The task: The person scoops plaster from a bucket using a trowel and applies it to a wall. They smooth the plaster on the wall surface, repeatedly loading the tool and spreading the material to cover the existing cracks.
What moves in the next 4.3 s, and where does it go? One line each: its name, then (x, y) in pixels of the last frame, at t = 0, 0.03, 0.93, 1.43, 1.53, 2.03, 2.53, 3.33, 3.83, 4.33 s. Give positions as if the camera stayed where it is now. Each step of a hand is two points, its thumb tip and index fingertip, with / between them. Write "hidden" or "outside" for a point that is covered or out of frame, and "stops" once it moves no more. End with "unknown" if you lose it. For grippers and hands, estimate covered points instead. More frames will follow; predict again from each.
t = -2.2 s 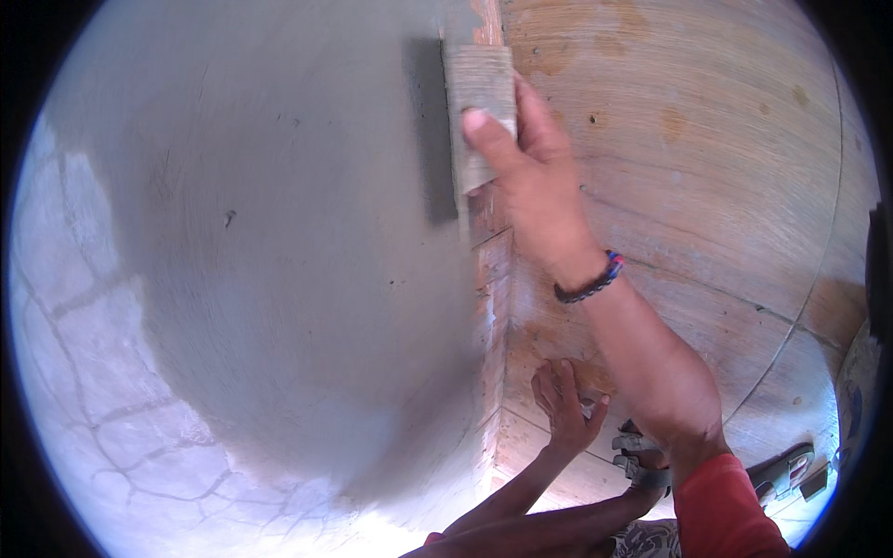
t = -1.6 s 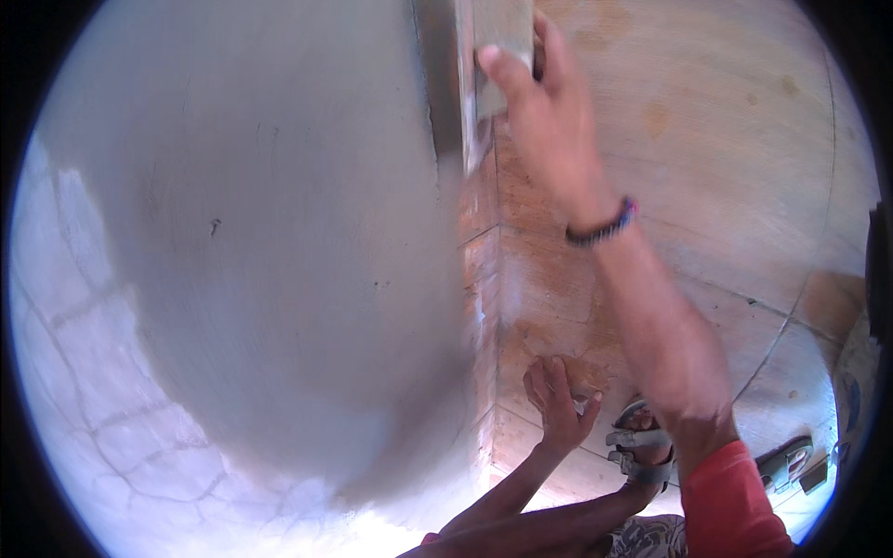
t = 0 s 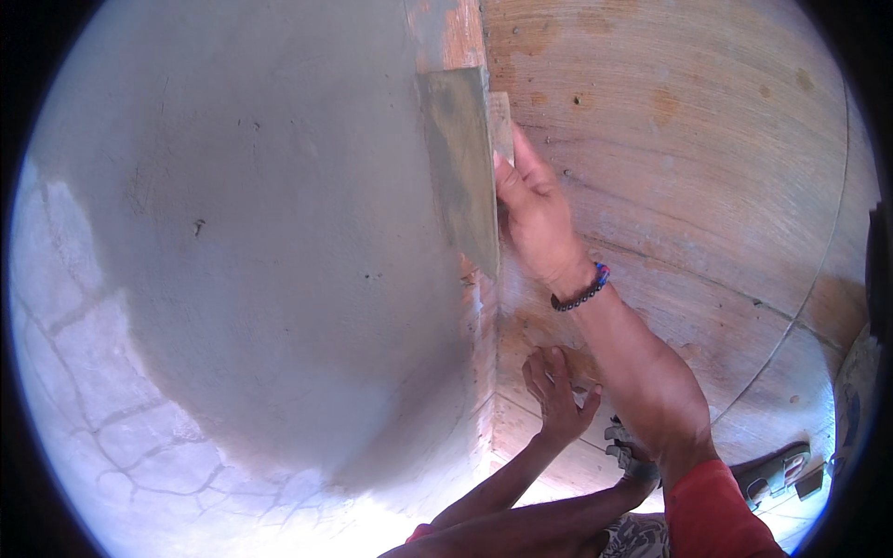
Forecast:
rectangular plastering trowel with wooden handle: (465, 165) (465, 170) (453, 133) (397, 199) (477, 78) (410, 325) (417, 73) (530, 133) outside outside
left hand: (597, 389)/(554, 351) (597, 389)/(554, 350) (597, 388)/(556, 352) (591, 390)/(556, 353) (598, 388)/(558, 350) (596, 390)/(555, 349) (591, 390)/(558, 354) (580, 396)/(546, 367) (614, 382)/(572, 316) (617, 386)/(573, 320)
right hand: (486, 151)/(469, 116) (486, 154)/(469, 120) (448, 132)/(459, 86) (421, 234)/(454, 141) (486, 94)/(523, 42) (420, 348)/(454, 267) (431, 38)/outside (557, 123)/(531, 88) outside outside

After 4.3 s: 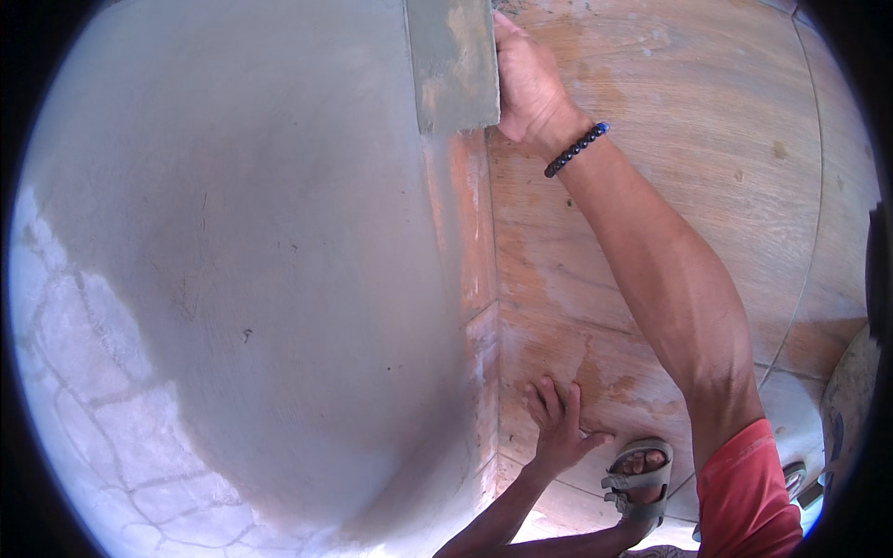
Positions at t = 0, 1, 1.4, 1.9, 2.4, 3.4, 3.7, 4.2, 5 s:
rectangular plastering trowel with wooden handle: (453, 63) (452, 75) (458, 123) (471, 248) (496, 151) (749, 334) hidden hidden hidden
left hand: (612, 439)/(569, 385) (613, 440)/(572, 386) (613, 439)/(570, 384) (610, 437)/(575, 382) (609, 437)/(567, 382) (605, 421)/(560, 366) (619, 406)/(583, 356) (648, 410)/(638, 360) (657, 406)/(643, 364)
right hand: (472, 13)/(445, 2) (467, 27)/(446, 18) (483, 92)/(453, 86) (494, 246)/(495, 204) (526, 136)/(498, 117) (831, 342)/(782, 225) unknown

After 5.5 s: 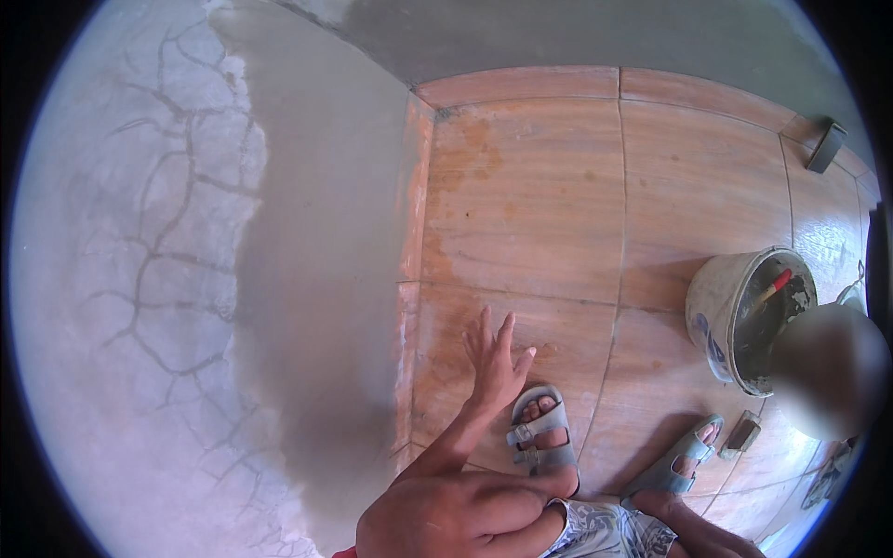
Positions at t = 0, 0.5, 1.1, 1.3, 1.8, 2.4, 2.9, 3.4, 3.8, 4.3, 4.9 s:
rectangular plastering trowel with wooden handle: hidden (851, 268) (441, 143) (431, 140) (425, 141) (418, 168) (409, 226) (411, 307) (431, 206) (407, 253) (403, 286)
left hand: (529, 353)/(509, 315) (499, 314)/(475, 288) (513, 326)/(474, 295) (513, 326)/(476, 295) (513, 327)/(479, 296) (514, 330)/(486, 302) (520, 350)/(487, 317) (506, 349)/(479, 320) (483, 442)/(452, 419) (490, 475)/(448, 459) (494, 477)/(448, 460)
right hand: (628, 505)/(626, 501) (739, 355)/(725, 342) (454, 133)/(448, 124) (444, 125)/(439, 117) (435, 117)/(432, 107) (431, 155)/(426, 145) (420, 220)/(426, 208) (426, 298)/(435, 277) (443, 194)/(445, 181) (422, 245)/(421, 229) (416, 282)/(421, 264)

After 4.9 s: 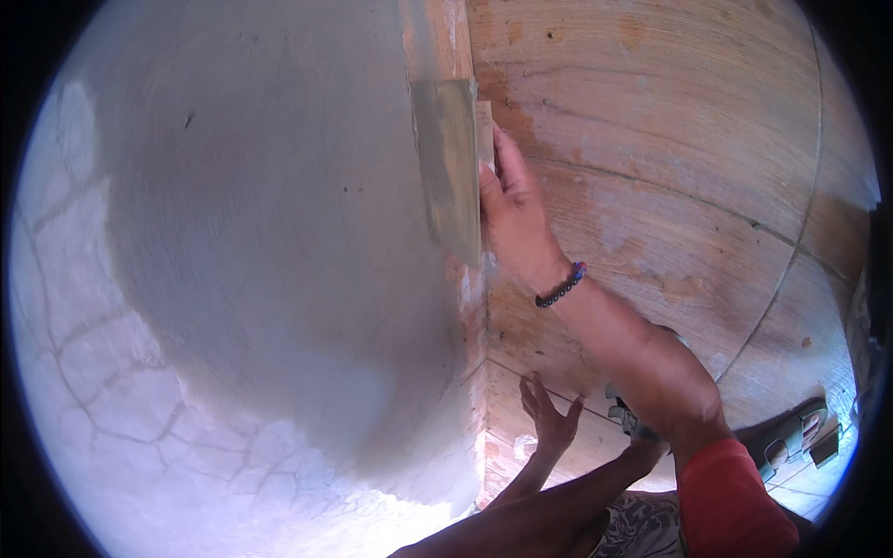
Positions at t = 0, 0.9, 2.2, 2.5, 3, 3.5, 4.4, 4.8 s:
rectangular plastering trowel with wooden handle: (451, 167) (464, 132) (440, 98) (398, 314) (503, 219) (476, 231) (475, 214) (460, 246)
right hand: (471, 161)/(479, 124) (489, 119)/(486, 90) (440, 110)/(470, 63) (404, 334)/(415, 280) (518, 201)/(502, 174) (493, 213)/(477, 185) (492, 193)/(474, 167) (481, 232)/(470, 198)

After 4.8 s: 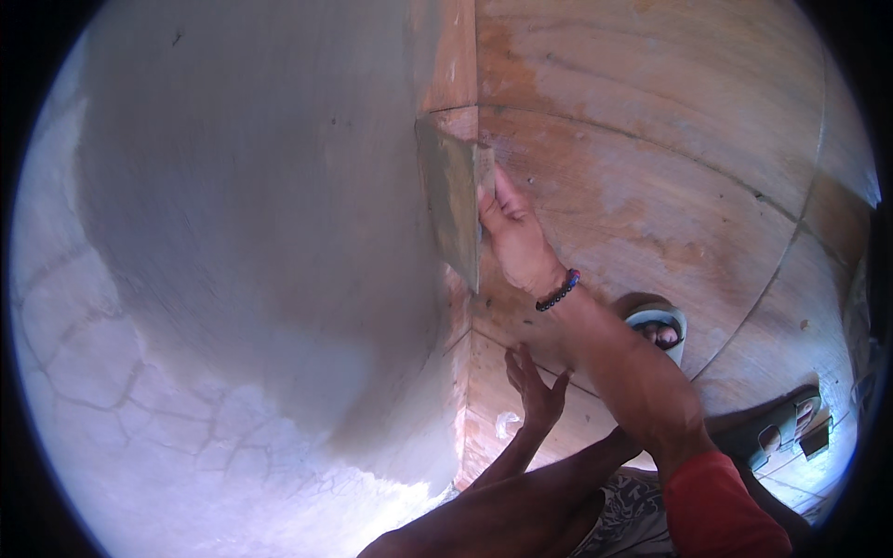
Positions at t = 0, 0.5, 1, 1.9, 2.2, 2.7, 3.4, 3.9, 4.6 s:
rectangular plastering trowel with wooden handle: (452, 199) (461, 188) (456, 207) (461, 128) (428, 148) (448, 63) (458, 89) (445, 342) (410, 205)
right hand: (475, 184)/(464, 151) (484, 165)/(471, 136) (472, 196)/(462, 162) (480, 96)/(454, 87) (423, 134)/(435, 99) (445, 35)/(472, 5) (448, 94)/(469, 62) (453, 340)/(467, 300) (404, 211)/(427, 165)

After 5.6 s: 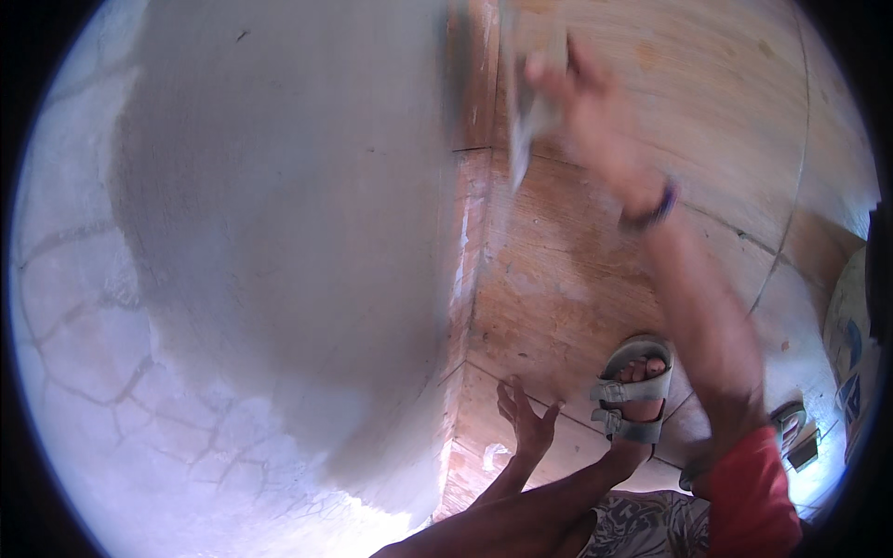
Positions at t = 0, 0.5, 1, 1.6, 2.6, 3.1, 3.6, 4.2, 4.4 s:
rectangular plastering trowel with wooden handle: (530, 81) outside (521, 24) (528, 180) outside (537, 37) (552, 125) (452, 225) (419, 222)
right hand: (529, 71)/(538, 54) outside outside (534, 152)/(517, 128) outside (523, 20)/(520, 10) (562, 90)/(533, 76) (450, 234)/(478, 193) (419, 240)/(445, 200)

